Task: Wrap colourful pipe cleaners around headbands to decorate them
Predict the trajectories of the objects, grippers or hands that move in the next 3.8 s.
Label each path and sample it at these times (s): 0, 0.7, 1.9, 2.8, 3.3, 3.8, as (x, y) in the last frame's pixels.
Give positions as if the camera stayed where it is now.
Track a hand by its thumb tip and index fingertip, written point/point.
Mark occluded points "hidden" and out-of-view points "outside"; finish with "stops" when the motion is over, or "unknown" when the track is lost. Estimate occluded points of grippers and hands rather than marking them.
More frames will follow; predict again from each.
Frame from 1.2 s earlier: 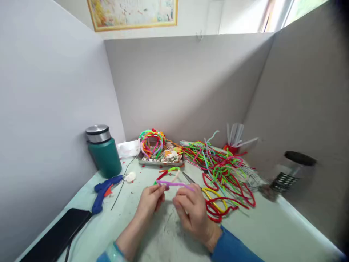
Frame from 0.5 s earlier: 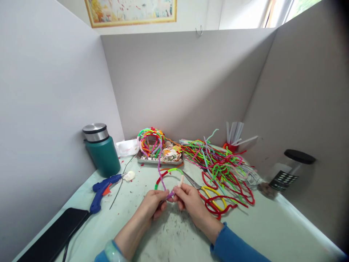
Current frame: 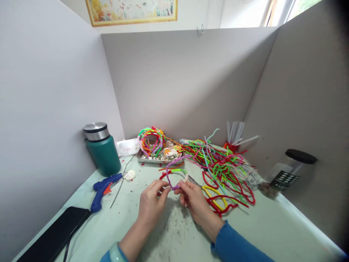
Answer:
headband wrapped in colourful pipe cleaners: (174, 178) (172, 178) (171, 169) (173, 170) (173, 172) (172, 173)
purple pipe cleaner: (168, 171) (168, 179) (171, 189) (169, 189) (171, 186) (172, 187)
left hand: (169, 187)/(170, 188) (173, 191)/(177, 192) (172, 186)/(170, 189) (170, 191)/(171, 191) (167, 189)/(171, 191) (168, 187)/(171, 187)
right hand: (180, 180)/(178, 188) (178, 182)/(177, 190) (178, 183)/(176, 185) (175, 188)/(173, 190) (175, 187)/(175, 188) (177, 185)/(177, 188)

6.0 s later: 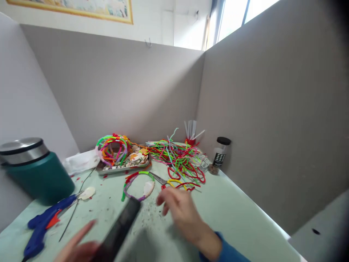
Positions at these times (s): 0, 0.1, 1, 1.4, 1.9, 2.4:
black smartphone: hidden hidden (232, 215) (231, 207) (233, 205) (234, 205)
right hand: (164, 193)/(158, 207) (203, 182)/(193, 192) (227, 211)/(233, 190) (228, 211)/(237, 190) (226, 203)/(234, 190) (251, 212)/(245, 190)

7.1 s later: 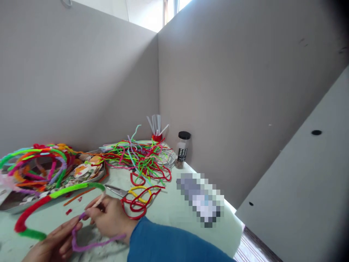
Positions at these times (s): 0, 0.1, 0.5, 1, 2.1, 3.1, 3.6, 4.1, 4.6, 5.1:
headband wrapped in colourful pipe cleaners: (59, 205) (64, 209) (82, 195) (78, 195) (70, 202) (75, 197) (73, 197) (76, 193) (75, 198) (79, 191)
purple pipe cleaner: (85, 246) (85, 247) (95, 223) (92, 231) (77, 203) (75, 199) (72, 213) (76, 218) (70, 242) (75, 239)
right hand: (87, 212)/(85, 210) (90, 211)/(87, 211) (85, 209)/(90, 211) (80, 213)/(87, 213) (73, 222)/(81, 221) (81, 214)/(85, 214) (79, 216)/(84, 216) (78, 215)/(83, 215) (76, 217)/(82, 214) (80, 213)/(86, 212)

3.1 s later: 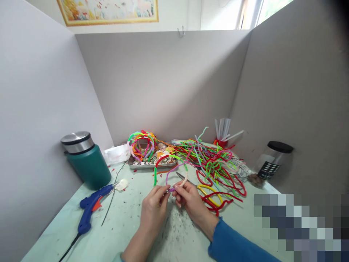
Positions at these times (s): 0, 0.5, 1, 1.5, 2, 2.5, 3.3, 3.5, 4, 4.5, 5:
purple pipe cleaner: (171, 172) (170, 182) (172, 187) (171, 202) (172, 202) (179, 201) (161, 189) (159, 187) (165, 182) (165, 182) (167, 188)
left hand: (167, 193)/(172, 187) (167, 193)/(172, 192) (169, 191)/(171, 194) (170, 189)/(171, 191) (168, 193)/(170, 188) (167, 191)/(170, 192) (166, 189)/(166, 191) (165, 189)/(164, 185) (167, 190)/(168, 187) (166, 192)/(171, 190) (168, 192)/(170, 191)

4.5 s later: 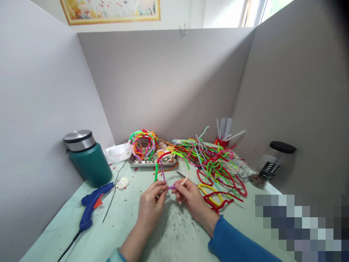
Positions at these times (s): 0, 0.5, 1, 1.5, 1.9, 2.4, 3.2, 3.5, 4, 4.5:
headband wrapped in colourful pipe cleaners: (172, 169) (173, 169) (171, 172) (174, 170) (172, 179) (174, 164) (164, 167) (162, 172) (160, 183) (160, 183)
purple pipe cleaner: (165, 180) (167, 187) (168, 189) (170, 189) (170, 189) (158, 180) (143, 176) (156, 167) (172, 180) (171, 181)
left hand: (166, 191)/(171, 189) (168, 191)/(170, 190) (169, 191)/(171, 193) (166, 183)/(170, 187) (169, 189)/(170, 191) (162, 183)/(156, 176) (156, 180)/(160, 182) (163, 186)/(167, 184) (170, 193)/(172, 193) (170, 193)/(173, 197)
right hand: (177, 184)/(176, 186) (177, 184)/(176, 186) (175, 185)/(174, 187) (180, 181)/(178, 183) (178, 180)/(174, 186) (178, 182)/(176, 184) (173, 187)/(168, 186) (173, 187)/(169, 189) (174, 186)/(174, 190) (173, 186)/(173, 190)

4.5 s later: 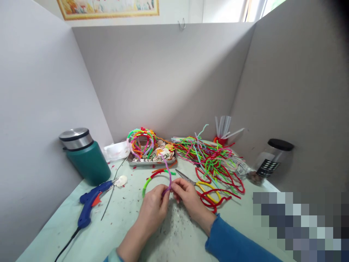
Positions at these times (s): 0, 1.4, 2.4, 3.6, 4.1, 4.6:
purple pipe cleaner: (170, 178) (182, 177) (183, 186) (181, 181) (181, 186) (180, 182)
right hand: (172, 184)/(171, 188) (178, 179)/(177, 183) (172, 188)/(171, 194) (171, 187)/(171, 190) (170, 191)/(167, 194) (171, 187)/(171, 191)

